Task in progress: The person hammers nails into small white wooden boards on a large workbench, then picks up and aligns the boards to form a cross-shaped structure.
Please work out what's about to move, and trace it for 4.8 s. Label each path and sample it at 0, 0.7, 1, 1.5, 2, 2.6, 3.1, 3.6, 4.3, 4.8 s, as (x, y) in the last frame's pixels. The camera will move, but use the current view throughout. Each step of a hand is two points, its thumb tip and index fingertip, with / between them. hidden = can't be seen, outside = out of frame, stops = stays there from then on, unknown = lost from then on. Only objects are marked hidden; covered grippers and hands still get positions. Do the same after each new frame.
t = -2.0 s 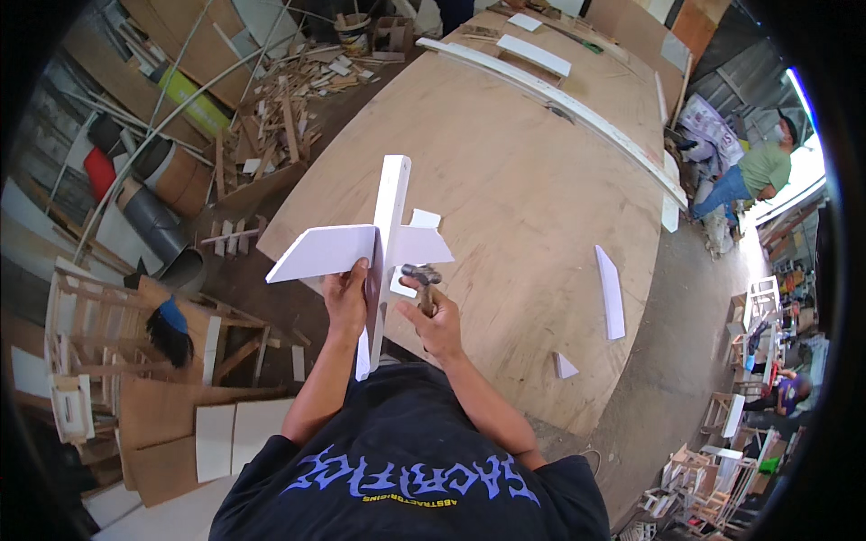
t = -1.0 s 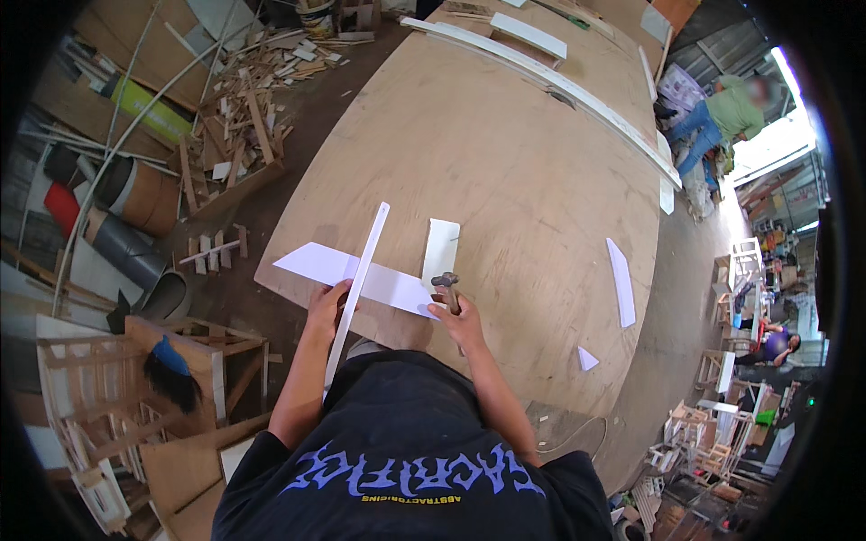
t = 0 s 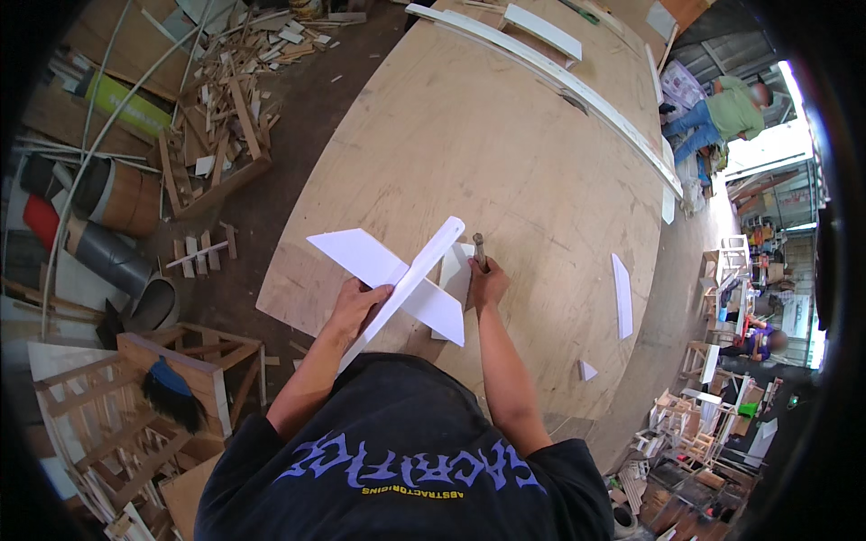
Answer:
white cross-shaped wooden assembly: (406, 284) (396, 293) (409, 296) (439, 327) (421, 320) (408, 305) (403, 299) (399, 281) (392, 281) (391, 284)
ball-peen hammer with wooden handle: (480, 254) (493, 297) (530, 312) (540, 324) (521, 314) (493, 311) (485, 292) (472, 287) (469, 288) (485, 305)
left hand: (389, 288)/(387, 280) (381, 295)/(384, 287) (391, 299)/(392, 287) (423, 329)/(427, 323) (409, 316)/(416, 313) (398, 312)/(402, 300) (402, 322)/(387, 289) (385, 288)/(395, 278) (381, 299)/(394, 286) (390, 295)/(386, 277)
right hand: (471, 263)/(477, 262) (480, 301)/(483, 304) (528, 322)/(508, 304) (518, 342)/(514, 329) (498, 326)/(497, 321) (473, 330)/(469, 308) (469, 300)/(465, 294) (460, 278)/(458, 278) (451, 281)/(455, 292) (467, 313)/(475, 310)

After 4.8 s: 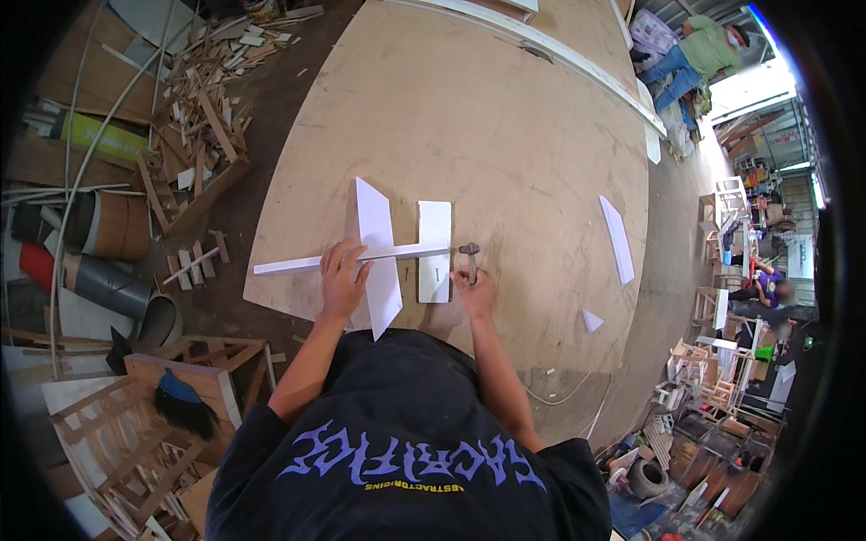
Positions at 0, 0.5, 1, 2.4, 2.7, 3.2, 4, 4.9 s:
ball-peen hammer with wooden handle: (472, 265) (468, 260) (407, 239) (407, 236) (395, 243) (390, 248) stops
left hand: (370, 266)/(363, 248) (367, 265)/(364, 273) (372, 265)/(349, 255) (378, 258)/(367, 241) stops
right hand: (455, 276)/(464, 272) (459, 272)/(462, 271) (405, 249)/(411, 242) (394, 248)/(398, 245) (390, 250)/(401, 251) (394, 256)/(396, 249) (395, 262)/(391, 253) (386, 261)/(393, 249)

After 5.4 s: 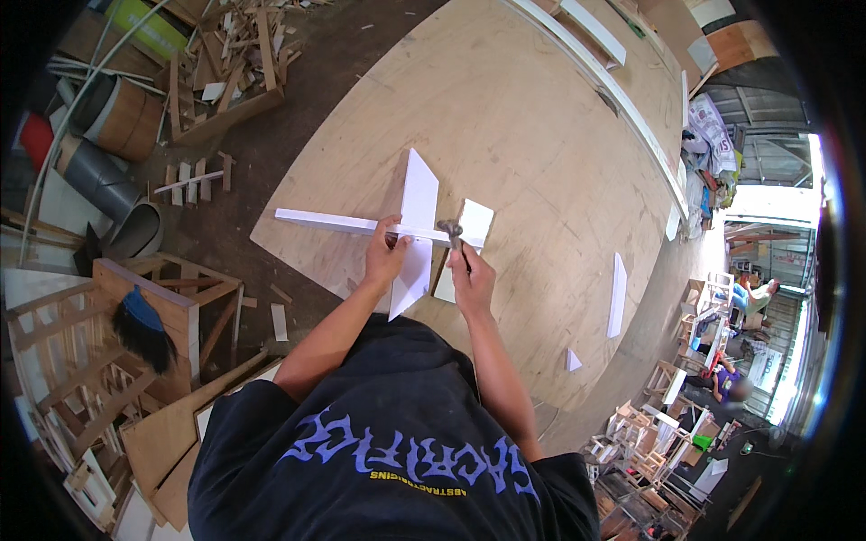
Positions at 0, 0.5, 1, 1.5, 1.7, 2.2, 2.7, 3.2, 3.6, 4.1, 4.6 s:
ball-peen hammer with wooden handle: (457, 245) (436, 249) (437, 252) (437, 228) (430, 227) (432, 232) (439, 235) (429, 271) stops
right hand: (452, 254)/(455, 241) (435, 261)/(440, 236) (435, 264)/(440, 241) (420, 238)/(432, 238) (415, 238)/(426, 237) (417, 241)/(425, 240) (434, 244)/(438, 237) (432, 281)/(435, 258) stops

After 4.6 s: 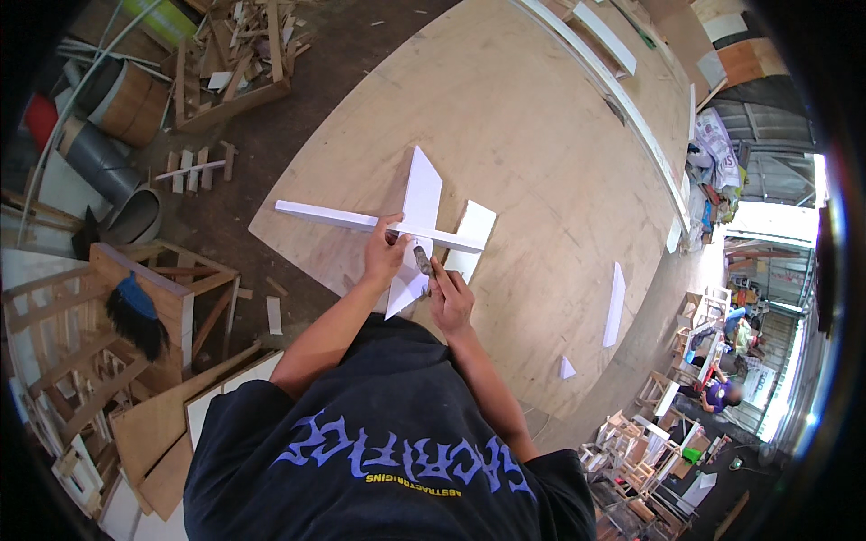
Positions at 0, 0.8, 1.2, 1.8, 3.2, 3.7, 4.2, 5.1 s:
ball-peen hammer with wooden handle: (426, 266) (429, 268) (436, 236) (428, 237) (427, 262) (425, 259) (433, 262) (450, 251)
right hand: (429, 276)/(432, 255) (434, 280)/(439, 259) (416, 245)/(428, 237) (414, 246)/(421, 240) (434, 278)/(435, 257) (434, 274)/(435, 254) (438, 274)/(439, 255) (439, 264)/(451, 242)

